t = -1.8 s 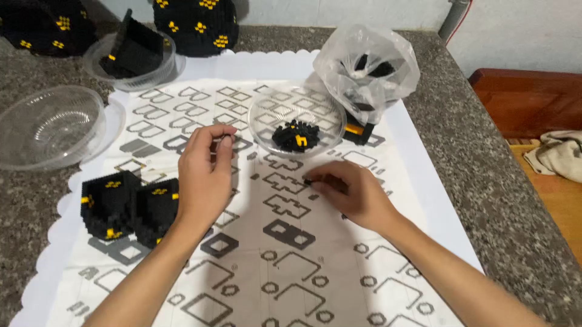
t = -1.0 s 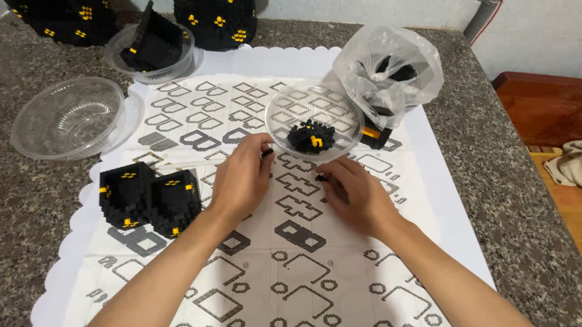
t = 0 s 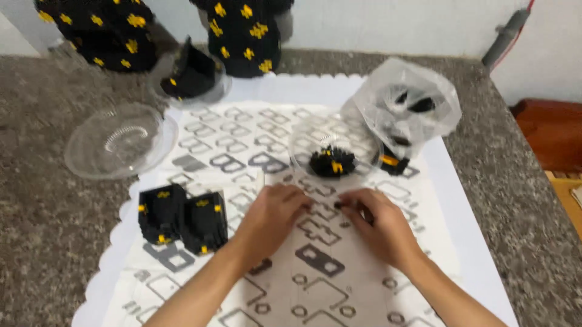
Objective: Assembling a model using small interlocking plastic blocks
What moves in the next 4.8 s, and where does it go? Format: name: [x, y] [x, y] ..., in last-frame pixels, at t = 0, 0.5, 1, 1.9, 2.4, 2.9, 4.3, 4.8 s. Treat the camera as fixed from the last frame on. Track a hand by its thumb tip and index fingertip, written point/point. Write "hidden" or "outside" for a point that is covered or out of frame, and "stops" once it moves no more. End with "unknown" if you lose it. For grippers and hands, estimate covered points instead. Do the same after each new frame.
small black block assembly: [339, 205] [336, 205] [338, 208] [343, 208] [335, 213] [333, 218] stops
tiny black block: [306, 205] [309, 211] [312, 218] [317, 208] [329, 217] hidden hidden hidden
left hand: [306, 205]/[311, 203] [310, 213]/[314, 209] [260, 201]/[262, 181] [318, 215]/[322, 204] [325, 218]/[332, 207] stops
right hand: [341, 211]/[341, 199] [344, 209]/[338, 200] [343, 214]/[336, 204] [344, 214]/[339, 205] [341, 223]/[335, 205] stops

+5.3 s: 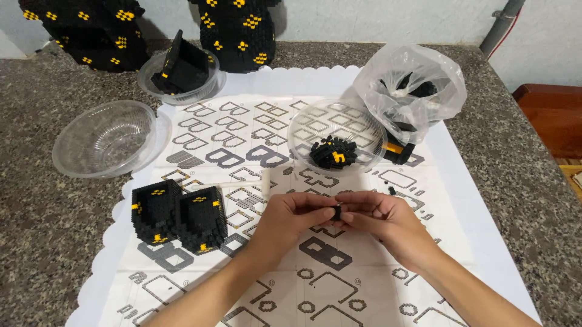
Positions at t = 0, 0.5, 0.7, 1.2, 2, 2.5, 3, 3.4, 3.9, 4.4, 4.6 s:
small white plastic hammer: [250, 185] [250, 185] [250, 185] [272, 188] [311, 191] [323, 203] [323, 204] [324, 204] [325, 201] [327, 210] [330, 210]
small black block assembly: [337, 213] [337, 213] [331, 214] [331, 214] [325, 215] [324, 216] [324, 218] [325, 218] [325, 216] [325, 224] [325, 225]
left hand: [332, 213]/[335, 202] [333, 212]/[337, 204] [328, 212]/[328, 204] [243, 201]/[267, 166] [303, 193]/[308, 200] [318, 210]/[323, 208] [317, 208]/[320, 213] [309, 211]/[323, 213] [318, 208]/[323, 206] [319, 210]/[317, 224] [320, 218]/[324, 220]
right hand: [344, 219]/[336, 198] [343, 218]/[333, 202] [332, 229]/[324, 203] [334, 226]/[331, 192] [339, 227]/[340, 203] [337, 224]/[341, 206] [337, 224]/[345, 210] [338, 225]/[347, 209] [327, 224]/[333, 189] [328, 230]/[328, 190] [328, 231]/[328, 190]

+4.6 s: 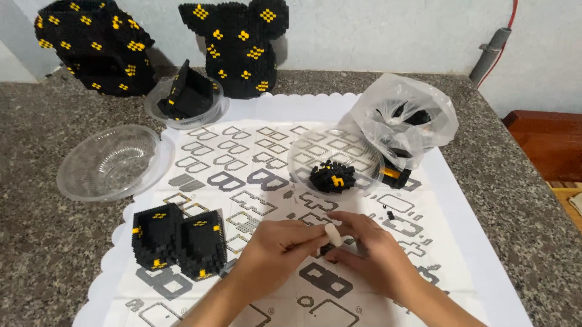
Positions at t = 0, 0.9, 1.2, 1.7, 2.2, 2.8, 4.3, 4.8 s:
small white plastic hammer: [331, 234] [328, 237] [330, 236] [332, 234] [322, 238] [308, 223] [268, 216] hidden
small black block assembly: [326, 249] [324, 250] [324, 249] [325, 248] [325, 249] [330, 238] [315, 226] [321, 227]
left hand: [321, 243]/[325, 244] [316, 240]/[318, 252] [326, 241]/[328, 246] [319, 240]/[332, 226] [314, 246]/[317, 235] [308, 225]/[312, 208] [317, 231]/[321, 226] [323, 232]/[327, 225]
right hand: [329, 255]/[328, 214] [330, 255]/[329, 216] [330, 255]/[329, 214] [329, 256]/[328, 215] [331, 252]/[329, 210] [333, 249]/[334, 215] [350, 199]/[329, 174] [335, 242]/[334, 227]

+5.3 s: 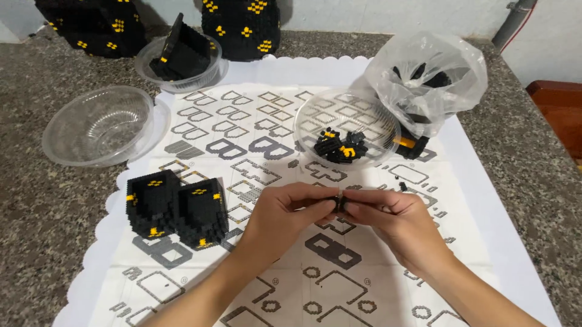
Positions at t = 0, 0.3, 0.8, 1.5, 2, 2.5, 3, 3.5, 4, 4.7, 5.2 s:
small white plastic hammer: hidden hidden hidden hidden hidden hidden hidden hidden [305, 192] [338, 193] [335, 208]
small black block assembly: [338, 204] [338, 206] [340, 209] [341, 209] [340, 209] [345, 209] [344, 211] [340, 216] [338, 212] [335, 214] [336, 217]
left hand: [331, 205]/[338, 191] [332, 207]/[336, 193] [333, 209]/[338, 195] [334, 210]/[339, 198] [333, 210]/[338, 197] [338, 213]/[344, 200] [334, 215]/[341, 204] [333, 218]/[339, 206] [297, 200]/[295, 180] [321, 201]/[327, 198] [316, 214]/[326, 214]
right hand: [351, 212]/[342, 193] [350, 212]/[342, 193] [350, 214]/[343, 190] [351, 217]/[345, 192] [350, 217]/[344, 192] [344, 220]/[343, 195] [343, 224]/[341, 198] [340, 230]/[336, 196] [346, 218]/[345, 202] [334, 227]/[335, 199] [334, 222]/[336, 193]

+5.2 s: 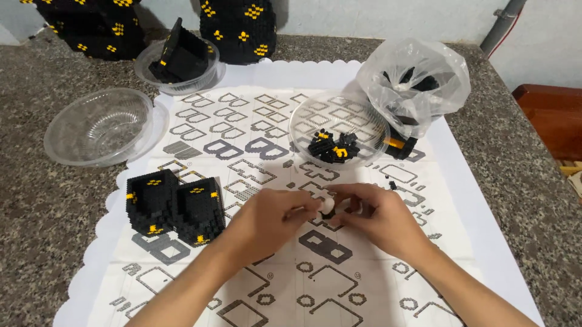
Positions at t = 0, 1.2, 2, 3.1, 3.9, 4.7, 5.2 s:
small white plastic hammer: [326, 205] [326, 187] [325, 205] [329, 193] [312, 188] [306, 192] [307, 192]
small black block assembly: [328, 214] [325, 213] [325, 216] [324, 212] [324, 212] [350, 190] [347, 189]
left hand: [309, 211]/[319, 211] [316, 192]/[318, 198] [309, 214]/[318, 208] [319, 197]/[318, 211] [303, 189]/[307, 181] [292, 194]/[302, 187] [296, 197]/[302, 191]
right hand: [327, 219]/[329, 192] [328, 225]/[330, 194] [337, 218]/[327, 181] [334, 228]/[327, 186] [327, 224]/[323, 190] [343, 201]/[344, 182] [346, 198]/[344, 179]

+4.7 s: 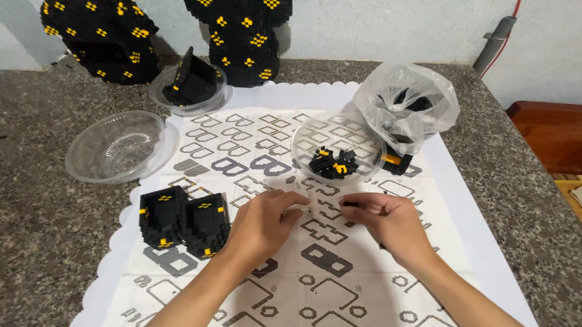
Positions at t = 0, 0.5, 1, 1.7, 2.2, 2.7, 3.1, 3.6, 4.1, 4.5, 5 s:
small black block assembly: [350, 205] [348, 204] [347, 201] [350, 197] [370, 188] [392, 193] [395, 195] [400, 198] [391, 200] [387, 204] [385, 205]
clear plastic bowl of loose black and yellow blocks: [338, 149] [338, 149] [338, 149] [338, 149] [338, 149] [340, 157] [341, 158] [337, 162] [331, 159] [327, 165] [325, 171]
left hand: [296, 209]/[305, 202] [299, 212]/[305, 206] [299, 204]/[304, 192] [262, 171]/[255, 159] [320, 201]/[323, 154] [311, 203]/[312, 186] [323, 214]/[314, 191] [346, 218]/[309, 177] [319, 196]/[311, 191] [312, 200]/[322, 181] [322, 199]/[326, 199]
right hand: [344, 215]/[345, 198] [347, 212]/[345, 195] [347, 208]/[344, 193] [350, 208]/[347, 187] [365, 191]/[364, 186] [393, 191]/[394, 180] [386, 178]/[379, 155] [384, 182]/[384, 155] [376, 186]/[378, 156] [369, 193]/[375, 159] [369, 195]/[372, 164]

